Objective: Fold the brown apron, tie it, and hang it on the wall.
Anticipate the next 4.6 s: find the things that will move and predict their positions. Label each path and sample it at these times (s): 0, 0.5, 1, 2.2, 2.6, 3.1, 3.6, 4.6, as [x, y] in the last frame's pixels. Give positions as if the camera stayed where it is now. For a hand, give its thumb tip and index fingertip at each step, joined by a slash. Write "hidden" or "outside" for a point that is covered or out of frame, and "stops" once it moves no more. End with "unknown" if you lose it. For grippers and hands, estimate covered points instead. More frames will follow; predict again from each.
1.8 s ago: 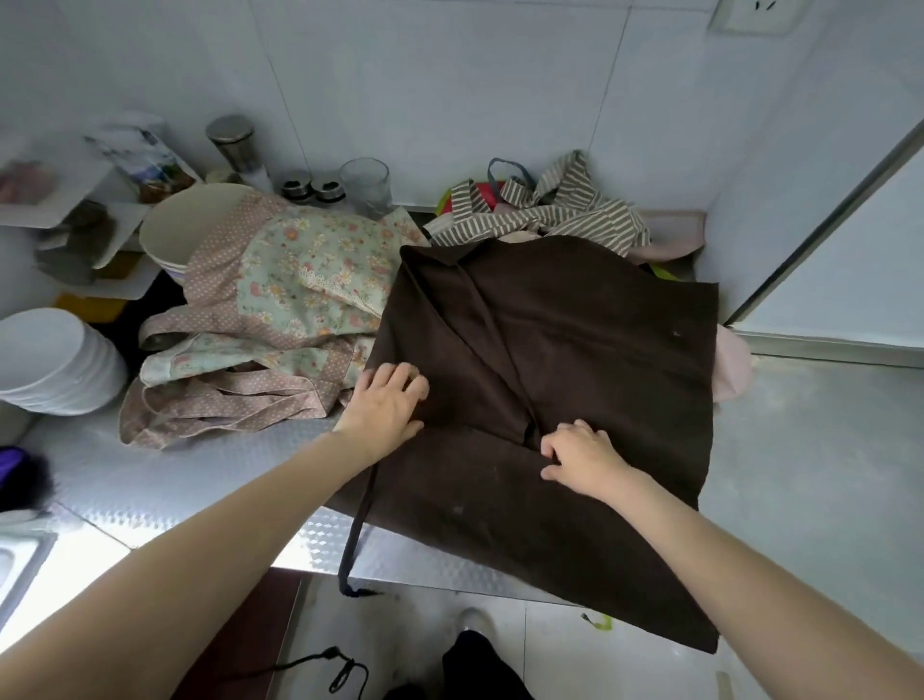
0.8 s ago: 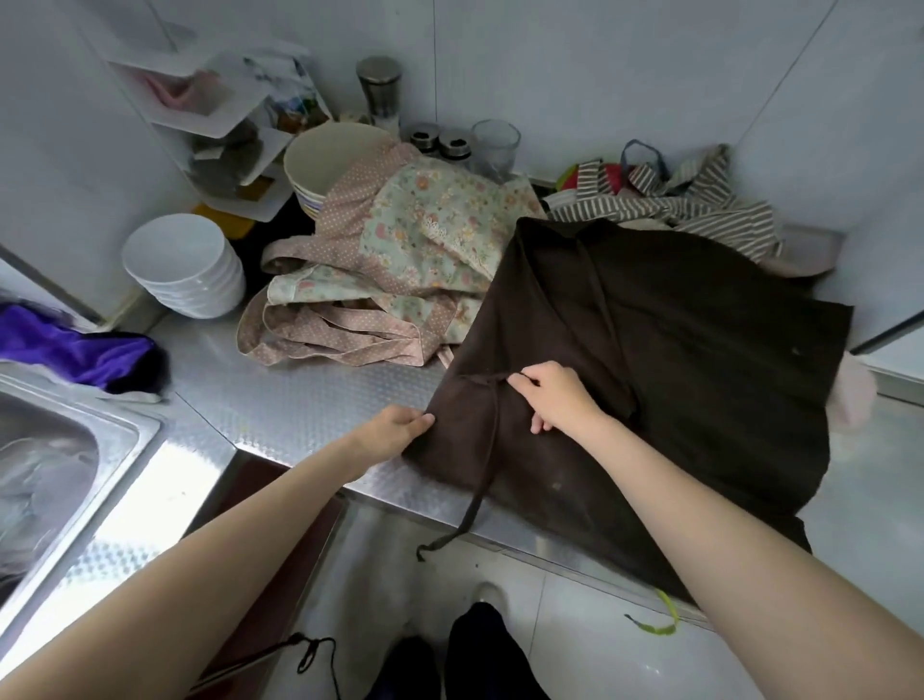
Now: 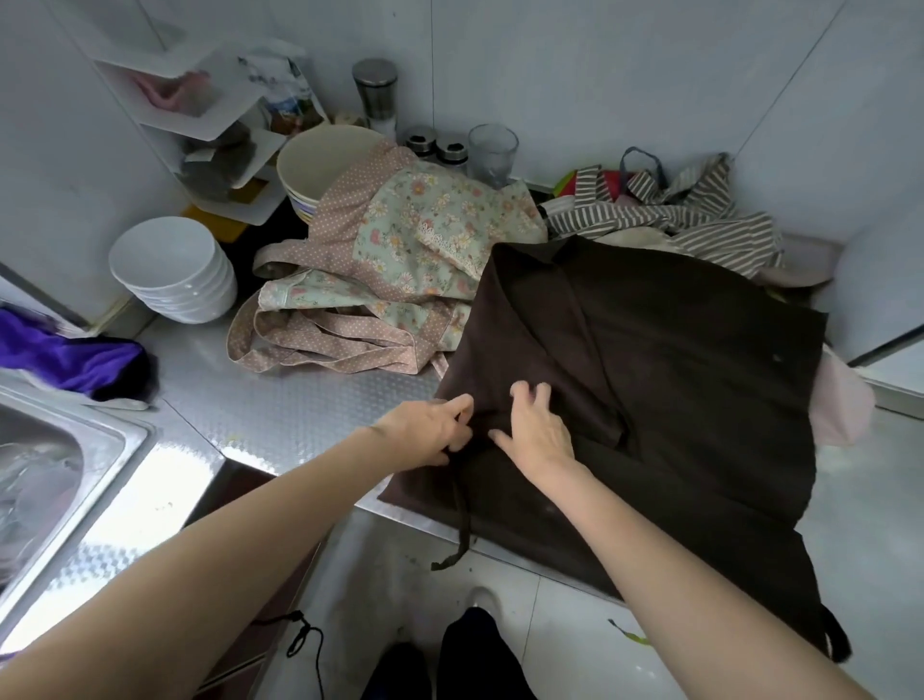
brown apron: [628, 419] [627, 426] [625, 419] [615, 413] [611, 438] [605, 473] [580, 504] [595, 483]
left hand: [451, 454]/[464, 435] [427, 411]/[416, 411] [457, 365]/[471, 355] [452, 123]/[455, 143] [532, 282]/[589, 228] [469, 367]/[489, 360] [434, 436]/[464, 421] [519, 315]/[533, 299]
right hand: [494, 426]/[515, 391] [513, 467]/[487, 417] [498, 439]/[489, 401] [635, 287]/[644, 242] [630, 297]/[620, 282] [719, 452]/[699, 428] [697, 530]/[676, 506] [694, 406]/[698, 397]

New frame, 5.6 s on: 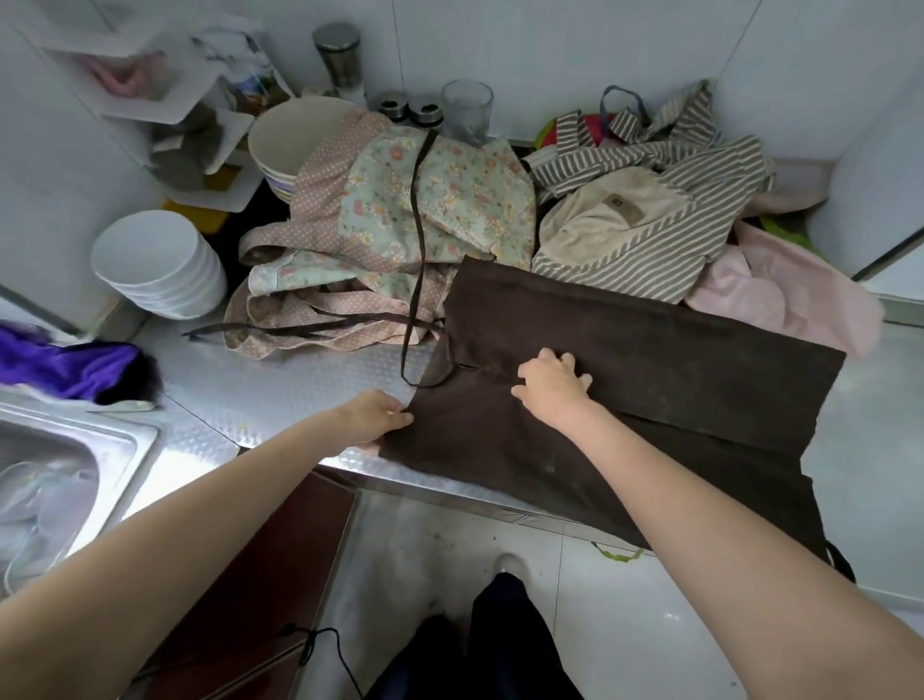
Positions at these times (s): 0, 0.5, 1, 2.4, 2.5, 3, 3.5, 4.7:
brown apron: [621, 411] [623, 412] [610, 403] [618, 419] [622, 419] [617, 423] [609, 417] [605, 433]
left hand: [413, 416]/[412, 425] [434, 426]/[441, 401] [407, 427]/[406, 428] [419, 409]/[410, 434] [419, 407]/[405, 435] [490, 369]/[523, 341] [517, 287]/[553, 242] [482, 443]/[489, 421]
right hand: [515, 383]/[519, 379] [454, 400]/[409, 377] [418, 392]/[441, 401] [436, 444]/[424, 400] [433, 446]/[419, 403] [562, 356]/[559, 291] [712, 336]/[703, 319] [693, 534]/[695, 486]

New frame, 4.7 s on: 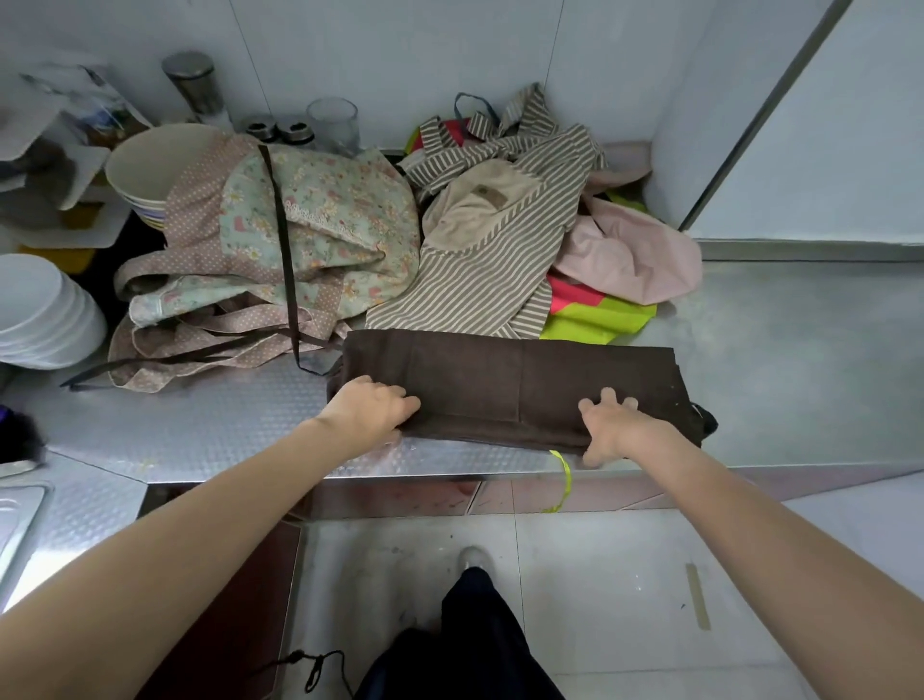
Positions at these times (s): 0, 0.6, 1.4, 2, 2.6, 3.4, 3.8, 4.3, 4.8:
brown apron: [508, 390] [494, 362] [483, 362] [485, 365] [476, 369] [504, 372] [486, 365] [455, 390] [509, 351]
left hand: [400, 423]/[405, 402] [504, 381]/[507, 360] [656, 373]/[669, 370] [635, 401]/[653, 377] [612, 324]/[616, 325] [524, 338]/[533, 324] [358, 390]/[360, 431] [332, 303]/[311, 273] [441, 220]/[438, 244]
right hand: [595, 457]/[592, 419] [600, 362]/[599, 362] [682, 390]/[682, 380] [674, 381]/[659, 381] [647, 350]/[653, 341] [593, 328]/[585, 321] [405, 323]/[413, 305] [400, 282]/[375, 242] [503, 220]/[478, 194]

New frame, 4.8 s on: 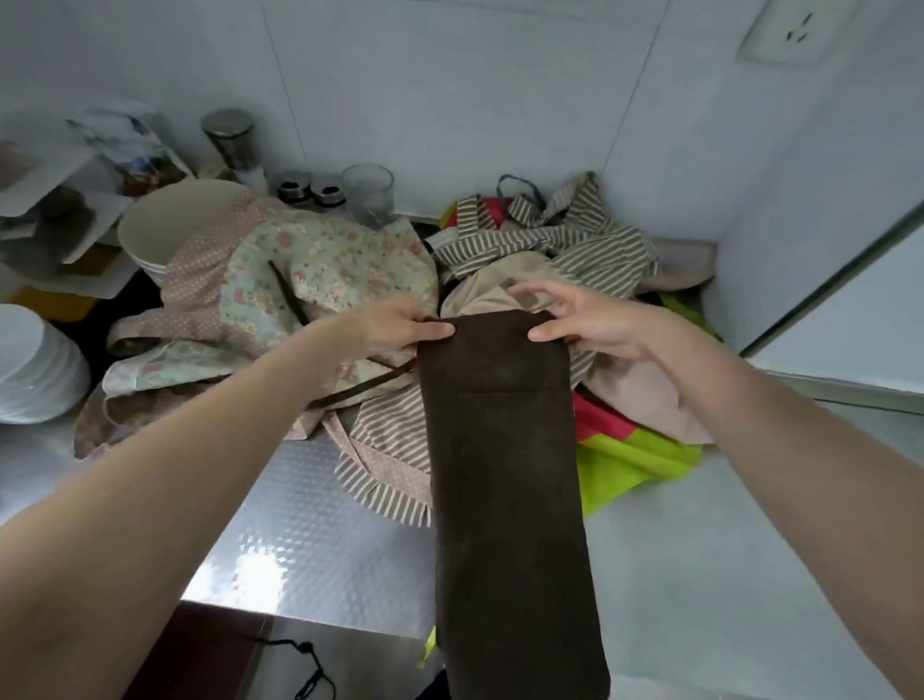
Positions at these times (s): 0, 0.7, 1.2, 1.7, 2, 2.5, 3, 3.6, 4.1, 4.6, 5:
brown apron: [508, 498] [500, 374] [498, 363] [494, 374] [493, 371] [496, 361] [500, 364] [495, 380] [483, 413] [474, 428] [471, 426]
left hand: [453, 328]/[446, 353] [466, 242]/[476, 224] [464, 452]/[467, 448] [439, 522]/[435, 510] [449, 501]/[447, 496] [477, 515]/[483, 481] [466, 540]/[489, 506] [436, 537]/[451, 520] [430, 614]/[446, 563] [414, 535]/[400, 541] [410, 521]/[393, 543]
right hand: [525, 339]/[501, 303] [553, 198]/[560, 176] [489, 412]/[476, 412] [487, 605]/[495, 590] [504, 522]/[514, 522] [495, 527]/[484, 531] [538, 581]/[520, 536] [515, 593]/[512, 563] [466, 565]/[468, 561] [495, 555]/[502, 582] [477, 590]/[478, 555]

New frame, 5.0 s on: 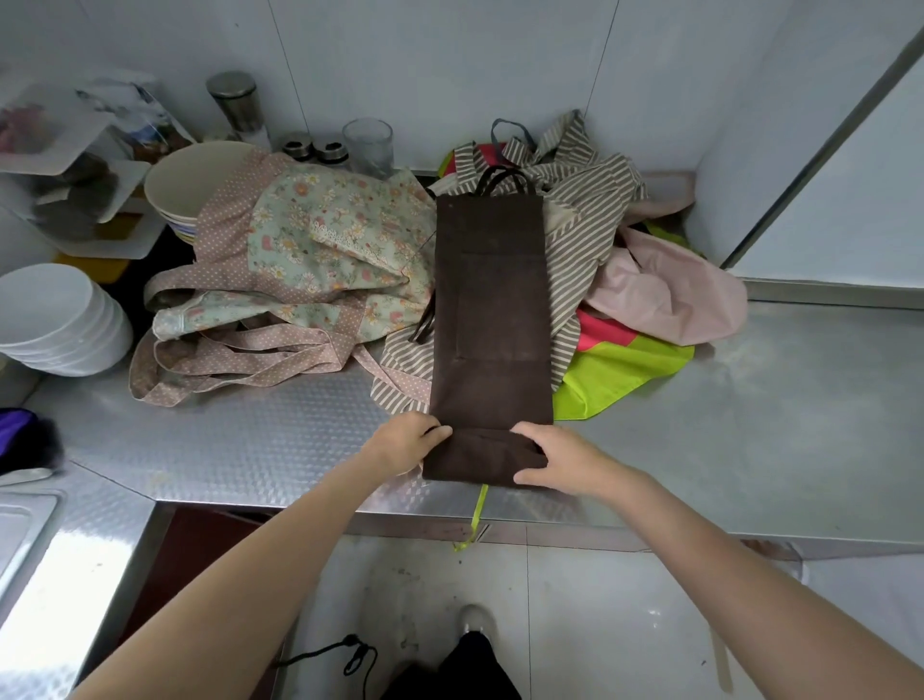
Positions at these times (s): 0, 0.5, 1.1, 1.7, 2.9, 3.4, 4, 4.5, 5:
brown apron: [491, 339] [493, 336] [493, 329] [481, 367] [483, 393] [481, 399] [476, 398] [477, 418] [477, 420]
left hand: [446, 425]/[431, 448] [502, 461]/[505, 420] [432, 433]/[447, 415] [429, 440]/[415, 455] [420, 432]/[410, 450] [451, 437]/[441, 400] [439, 424]/[430, 411] [433, 426]/[408, 419] [448, 477]/[455, 429]
right hand: [510, 474]/[507, 449] [508, 429]/[535, 443] [528, 451]/[511, 423] [517, 423]/[529, 411] [529, 435]/[541, 462] [529, 427]/[537, 457] [502, 442]/[506, 440] [492, 424]/[514, 425] [493, 479]/[499, 440]

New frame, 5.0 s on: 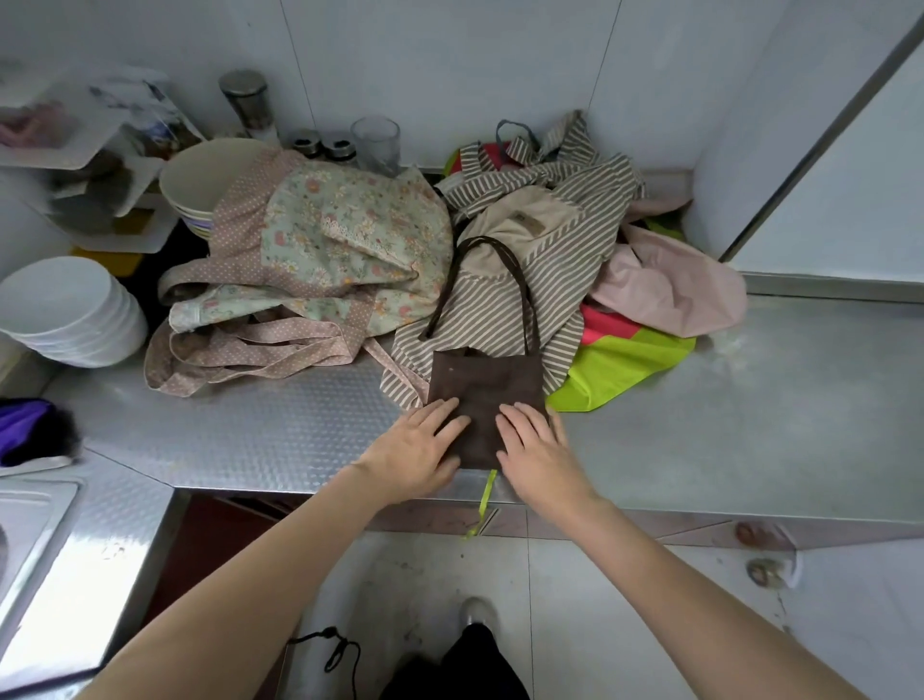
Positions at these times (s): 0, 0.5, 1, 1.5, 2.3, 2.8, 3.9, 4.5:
brown apron: [487, 408] [485, 435] [483, 429] [503, 443] [476, 350] [528, 363] [588, 454] [451, 300]
left hand: [460, 462]/[465, 417] [443, 416]/[433, 413] [458, 390]/[435, 371] [497, 432]/[484, 405] [465, 333]/[460, 339] [524, 331]/[558, 332] [543, 431]/[591, 439] [438, 300]/[431, 291]
right hand: [503, 465]/[508, 428] [508, 427]/[519, 429] [520, 396]/[540, 416] [530, 387]/[541, 398] [565, 329]/[563, 351] [565, 396]/[560, 391] [670, 76]/[655, 33] [585, 280]/[556, 280]

